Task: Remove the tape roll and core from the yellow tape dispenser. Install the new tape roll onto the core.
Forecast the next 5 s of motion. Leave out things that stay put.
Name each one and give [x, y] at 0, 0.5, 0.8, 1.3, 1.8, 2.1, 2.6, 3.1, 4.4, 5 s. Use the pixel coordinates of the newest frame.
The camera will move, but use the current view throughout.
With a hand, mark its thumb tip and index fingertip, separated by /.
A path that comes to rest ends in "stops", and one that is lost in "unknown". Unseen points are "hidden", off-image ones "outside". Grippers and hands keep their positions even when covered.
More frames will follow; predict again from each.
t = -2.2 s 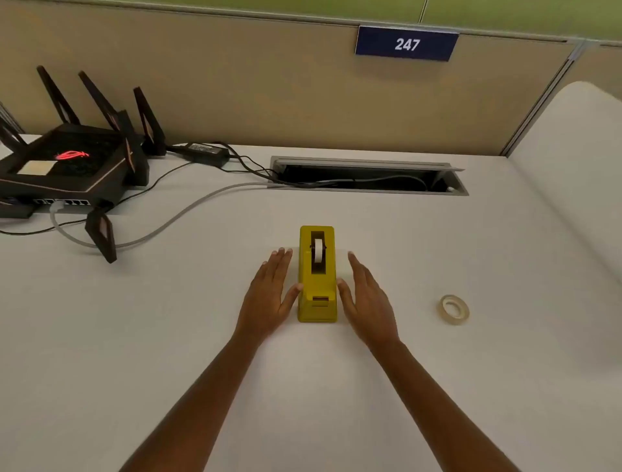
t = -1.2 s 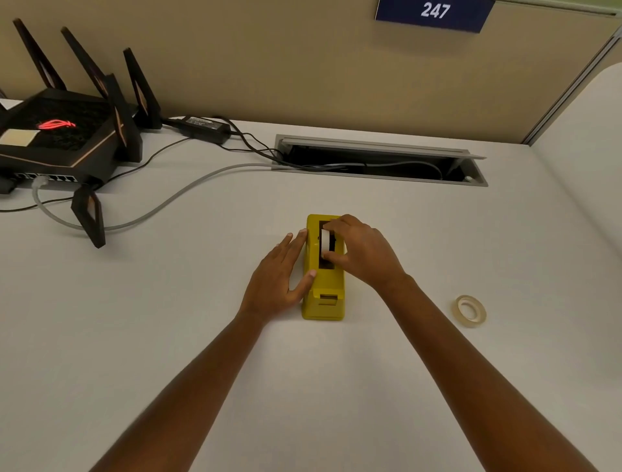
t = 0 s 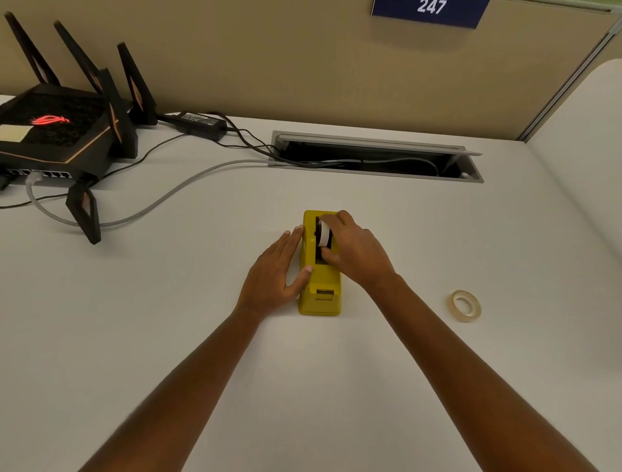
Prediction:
small white tape roll: [325, 234] [323, 234] [326, 234] [348, 240] [351, 251] [351, 240] [348, 233] [340, 240] [256, 270] [261, 277]
black plastic tape core: [321, 234] [318, 234] [321, 233] [344, 237] [345, 249] [354, 241] [340, 231] [322, 231] [251, 227] [269, 237]
left hand: [314, 264]/[300, 224] [314, 263]/[299, 224] [314, 264]/[299, 225] [307, 255]/[290, 221] [352, 253]/[351, 233] [346, 239]/[345, 226] [337, 234]/[336, 224] [318, 234]/[318, 213] [248, 229]/[243, 215] [268, 240]/[264, 224]
right hand: [317, 245]/[322, 214] [317, 240]/[321, 213] [320, 239]/[324, 214] [336, 249]/[343, 228] [337, 261]/[349, 224] [345, 247]/[364, 215] [343, 240]/[348, 222] [343, 236]/[344, 218] [243, 278]/[258, 246] [311, 250]/[305, 236]

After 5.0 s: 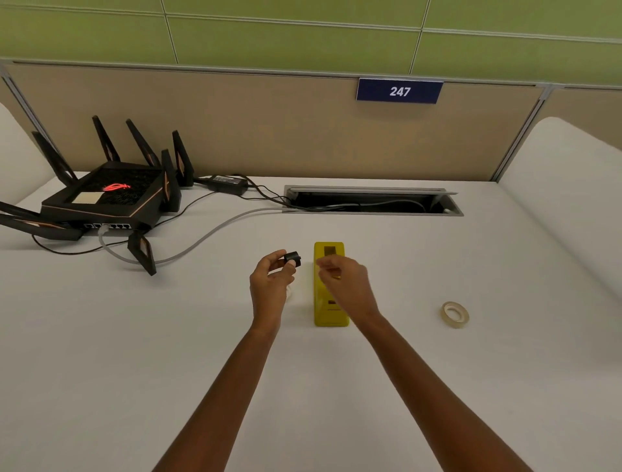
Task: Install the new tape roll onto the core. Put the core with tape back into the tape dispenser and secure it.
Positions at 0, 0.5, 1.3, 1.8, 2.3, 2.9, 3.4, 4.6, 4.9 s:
black plastic tape core: [292, 259] [348, 274] [353, 268] [362, 258] [362, 255] [350, 254] [333, 252] [332, 256] [334, 251]
beige tape roll: [454, 313] [437, 302] [408, 281] [373, 262] [369, 257] [357, 254] [338, 249] [348, 250] [349, 253]
left hand: [291, 261]/[287, 250] [347, 275]/[345, 264] [352, 270]/[349, 258] [361, 261]/[357, 248] [361, 257]/[359, 247] [322, 264]/[315, 250] [349, 311]/[320, 269] [336, 256]/[330, 243] [335, 253]/[329, 242]
right hand: [324, 268]/[318, 259] [433, 306]/[434, 292] [408, 280]/[405, 282] [375, 261]/[376, 251] [365, 259]/[363, 245] [348, 252]/[356, 243] [332, 247]/[340, 238] [342, 251]/[347, 250] [350, 249]/[358, 241]

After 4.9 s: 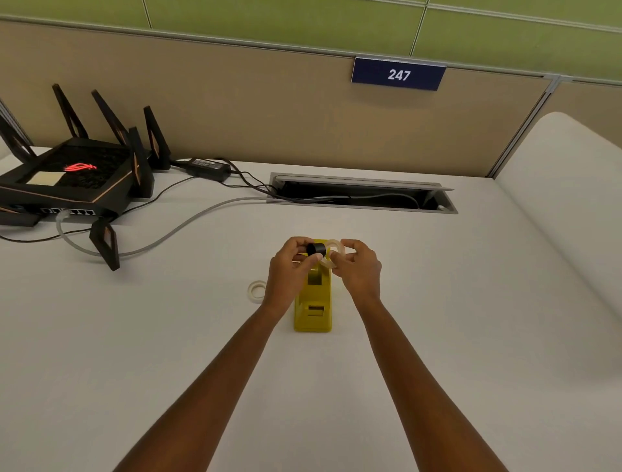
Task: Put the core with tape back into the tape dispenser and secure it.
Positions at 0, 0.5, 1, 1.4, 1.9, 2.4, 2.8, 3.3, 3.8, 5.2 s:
black plastic tape core: [316, 250] [316, 248] [318, 245] [314, 254] [312, 256] [311, 257] [312, 258] stops
beige tape roll: [332, 253] [326, 246] [324, 244] [321, 250] [319, 252] [318, 255] [319, 257] [318, 262] stops
left hand: [318, 253]/[312, 240] [316, 250]/[311, 236] [317, 247]/[314, 234] [300, 256]/[295, 239] [297, 272]/[295, 260] [299, 279]/[294, 270] [298, 281]/[294, 269] [301, 278]/[294, 259] [320, 274]/[314, 241] [323, 271]/[316, 251]
right hand: [334, 249]/[343, 240] [329, 242]/[330, 230] [317, 239]/[328, 228] [316, 244]/[325, 235] [310, 247]/[321, 238] [308, 253]/[318, 246] [302, 256]/[319, 244] [342, 263]/[341, 248] [317, 264]/[318, 244] [318, 258]/[322, 253]

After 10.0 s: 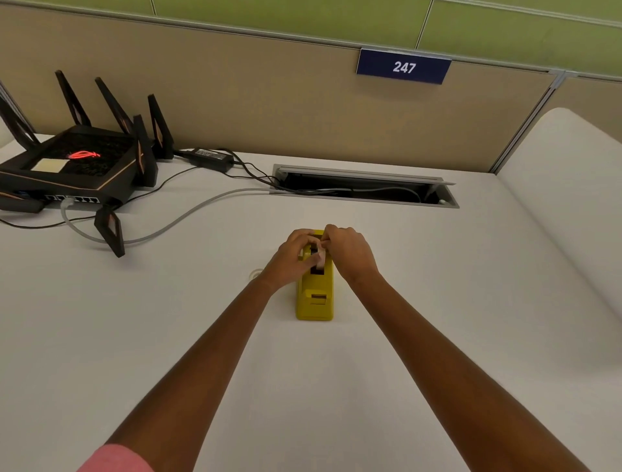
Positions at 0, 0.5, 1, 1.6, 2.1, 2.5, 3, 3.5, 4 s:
right hand: [321, 242]/[325, 236] [322, 241]/[327, 238] [331, 265]/[321, 242] [329, 245]/[324, 244] [327, 252]/[328, 247] [327, 242]/[331, 243] [326, 239]/[328, 238] [322, 242]/[327, 238] [318, 246]/[325, 245]

